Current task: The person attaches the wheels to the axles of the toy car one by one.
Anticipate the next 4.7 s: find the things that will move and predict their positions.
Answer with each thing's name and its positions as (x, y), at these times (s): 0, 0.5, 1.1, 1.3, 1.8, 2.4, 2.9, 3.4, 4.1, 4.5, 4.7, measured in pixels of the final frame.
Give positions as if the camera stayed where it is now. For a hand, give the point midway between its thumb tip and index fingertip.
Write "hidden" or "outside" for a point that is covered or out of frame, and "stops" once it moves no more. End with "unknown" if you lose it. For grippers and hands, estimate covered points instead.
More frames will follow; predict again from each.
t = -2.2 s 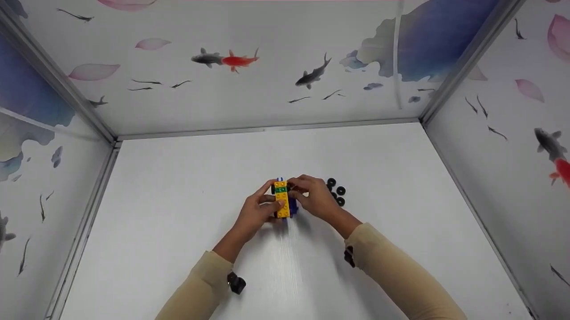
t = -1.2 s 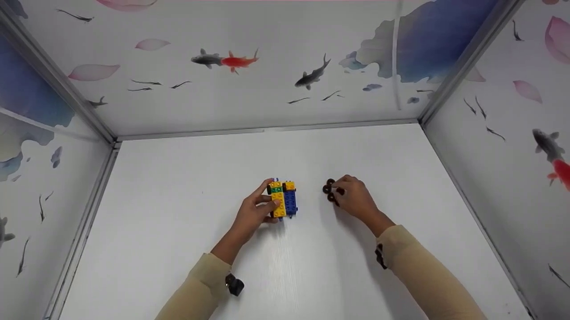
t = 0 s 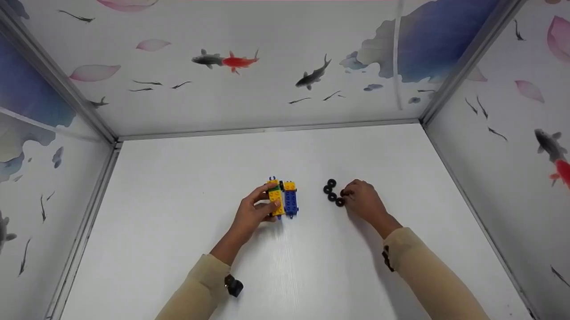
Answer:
black toy wheel: (344, 193) (341, 191) (319, 193) (312, 195) (299, 201) (291, 204) (292, 204) (291, 203) (289, 205) stops
right hand: (347, 197) (343, 192) (321, 196) (315, 199) (301, 204) (294, 207) (294, 206) (293, 204) (292, 206) stops

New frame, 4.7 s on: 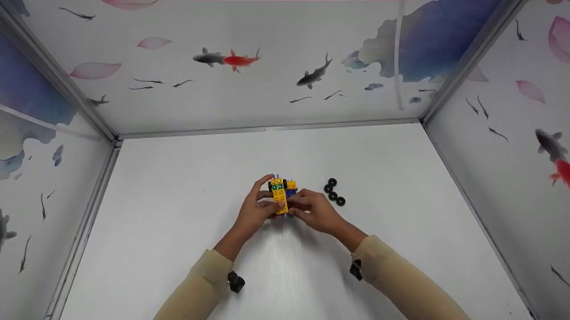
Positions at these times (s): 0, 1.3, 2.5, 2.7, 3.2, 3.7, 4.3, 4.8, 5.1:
yellow toy car with green stripe: (280, 196) (271, 196) (257, 197) stops
black toy wheel: (289, 205) (280, 207) (264, 208) stops
black toy wheel: (285, 184) (277, 184) hidden hidden hidden hidden hidden hidden (262, 189)
left hand: (284, 189) (274, 188) (261, 190) stops
right hand: (291, 208) (270, 201) (257, 202) (256, 202) (256, 204) (256, 203) (256, 202) (256, 203) (265, 200)

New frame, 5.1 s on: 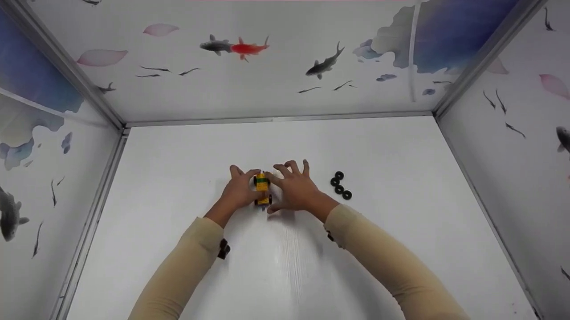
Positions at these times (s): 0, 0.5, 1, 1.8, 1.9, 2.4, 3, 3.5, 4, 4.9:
black toy wheel: (338, 175) (338, 175) (338, 175) (338, 175) (339, 175) (344, 176) (352, 181) (351, 178) (330, 174) (308, 175)
left hand: (269, 182) (292, 184) (309, 191) (312, 192) (312, 192) (312, 189) (309, 176) (303, 174) (302, 176) (299, 177)
right hand: (271, 192) (300, 189) (324, 188) (341, 185) (340, 186) (350, 182) (357, 185) (353, 180) (330, 177) (309, 179)

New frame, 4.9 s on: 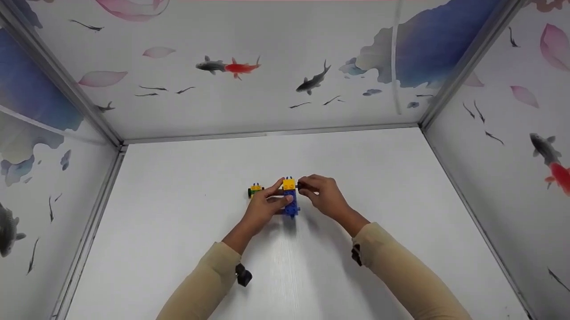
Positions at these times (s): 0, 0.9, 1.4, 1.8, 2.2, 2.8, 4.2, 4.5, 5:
left hand: (292, 188) (292, 189) (293, 189) (296, 188) (297, 192) (302, 201) (297, 203) stops
right hand: (301, 189) (300, 188) (299, 188) (300, 190) (299, 190) (301, 191) (335, 201) (339, 204) (341, 206)

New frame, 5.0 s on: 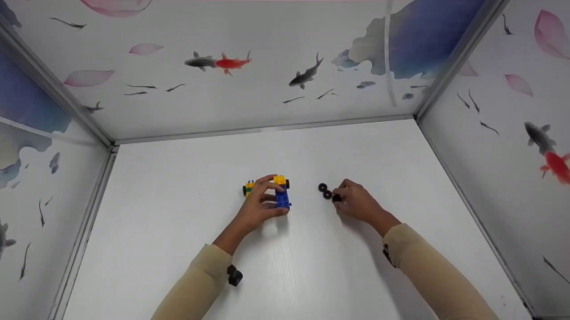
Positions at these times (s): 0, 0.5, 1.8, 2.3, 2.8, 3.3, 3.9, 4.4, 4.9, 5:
black toy wheel: (336, 198) (327, 196) (298, 199) (299, 199) (298, 200) (296, 200) (297, 201) (297, 203) (291, 203) (287, 202)
left hand: (290, 201) (291, 205) (293, 201) (294, 202) (298, 202) (294, 194) (293, 186) (292, 184) (286, 187) (284, 186)
right hand: (337, 201) (328, 200) (300, 202) (299, 201) (300, 203) (299, 202) (296, 177) stops

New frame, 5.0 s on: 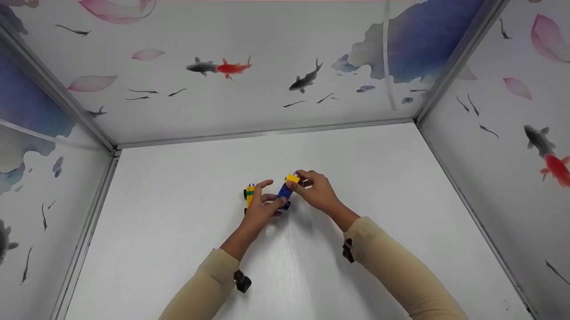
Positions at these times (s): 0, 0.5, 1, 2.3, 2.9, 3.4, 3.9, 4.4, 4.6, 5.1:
black toy wheel: (288, 205) hidden hidden (273, 186) stops
black toy wheel: hidden hidden (328, 197) (328, 197) (328, 197) (327, 197) (327, 197) (322, 189) (318, 186) (299, 184)
right hand: (294, 179) (295, 186) (292, 204) (297, 208) (329, 198) (331, 201) (330, 198) (326, 189) (319, 186) (302, 183)

